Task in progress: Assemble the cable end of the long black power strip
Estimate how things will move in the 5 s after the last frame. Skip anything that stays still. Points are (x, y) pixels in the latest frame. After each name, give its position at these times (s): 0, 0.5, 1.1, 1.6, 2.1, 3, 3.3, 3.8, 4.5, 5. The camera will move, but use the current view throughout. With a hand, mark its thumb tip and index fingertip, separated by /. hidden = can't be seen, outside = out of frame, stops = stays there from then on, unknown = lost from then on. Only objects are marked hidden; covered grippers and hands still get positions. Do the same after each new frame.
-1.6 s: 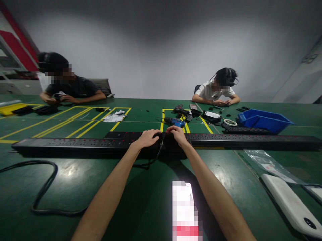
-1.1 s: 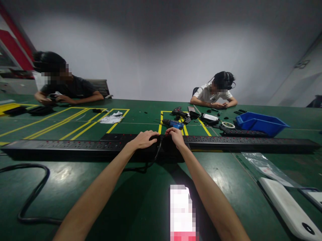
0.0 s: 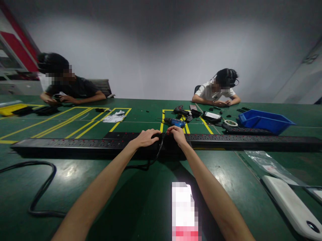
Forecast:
right hand: (172, 130)/(168, 130) (169, 135)/(164, 130) (162, 138)/(162, 134) (164, 137)/(162, 132) (162, 134)/(161, 133) (163, 137)/(163, 133) (165, 132)/(162, 133) (164, 138)/(161, 133) (165, 135)/(161, 133) (160, 137)/(163, 133)

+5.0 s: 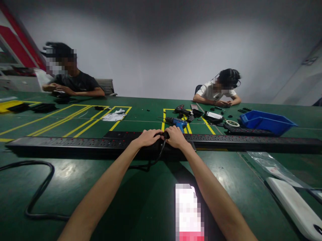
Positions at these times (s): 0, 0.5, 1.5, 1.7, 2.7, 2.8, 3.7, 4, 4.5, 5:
black power cable: (48, 216) (47, 217) (57, 206) (57, 206) (59, 208) stops
left hand: (160, 135)/(163, 133) (158, 134)/(162, 133) (158, 134)/(163, 134) (158, 134)/(163, 134) (163, 134)/(163, 132) (163, 134)/(163, 132) (164, 133)/(162, 132) (164, 133)/(161, 133) (161, 132)/(156, 133) (160, 132)/(155, 133)
right hand: (163, 137)/(165, 133) (161, 133)/(166, 132) (172, 137)/(172, 130) (179, 138)/(175, 131) (187, 131)/(183, 132) (187, 128)/(185, 130) (197, 128)/(197, 134) (197, 129)/(197, 134) (195, 128)/(194, 133) (201, 129)/(201, 135)

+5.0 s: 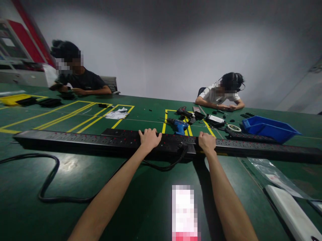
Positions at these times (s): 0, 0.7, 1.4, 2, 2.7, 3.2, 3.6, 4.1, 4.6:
black power cable: (61, 199) (61, 199) (61, 199) (62, 200) (58, 206) stops
left hand: (162, 133)/(157, 133) (158, 132)/(154, 132) (159, 133)/(155, 133) (187, 157)/(198, 156) (169, 140)/(179, 137) (165, 134)/(169, 128) stops
right hand: (202, 132)/(202, 138) (199, 132)/(199, 137) (193, 132)/(194, 135) (192, 133)/(195, 136) stops

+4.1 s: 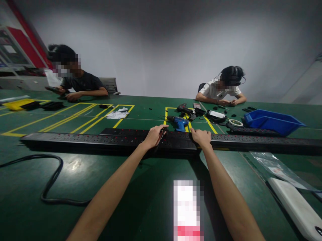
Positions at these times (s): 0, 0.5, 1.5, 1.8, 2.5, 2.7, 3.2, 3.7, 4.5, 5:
black power cable: (63, 202) (63, 202) (62, 203) (62, 203) (62, 203) (61, 203) (60, 202) (56, 204) (58, 204) (59, 203)
left hand: (166, 132)/(168, 126) (166, 132)/(169, 126) (166, 134)/(169, 129) (166, 135)/(170, 130) (166, 136)/(170, 130) (166, 136)/(170, 130) (166, 135)/(170, 130) (165, 134)/(169, 128) (165, 126)/(163, 131) (165, 125)/(163, 133)
right hand: (192, 129)/(196, 133) (192, 129)/(196, 134) (192, 129)/(196, 134) (192, 129)/(196, 134) (192, 129)/(196, 134) (192, 129)/(196, 134) (179, 126)/(178, 128) (171, 128)/(170, 129) (169, 130)/(170, 131) (170, 131)/(170, 131)

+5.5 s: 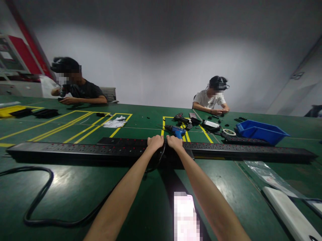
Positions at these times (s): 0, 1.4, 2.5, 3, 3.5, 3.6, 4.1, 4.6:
black power cable: (49, 223) (49, 222) (48, 224) (43, 227) (44, 227) (46, 226) stops
left hand: (163, 135)/(161, 141) (162, 137)/(162, 139) (161, 138)/(162, 141) (161, 137)/(162, 140) (161, 135)/(162, 138) (160, 134)/(162, 135) (160, 142)/(166, 140) (161, 143)/(164, 141)

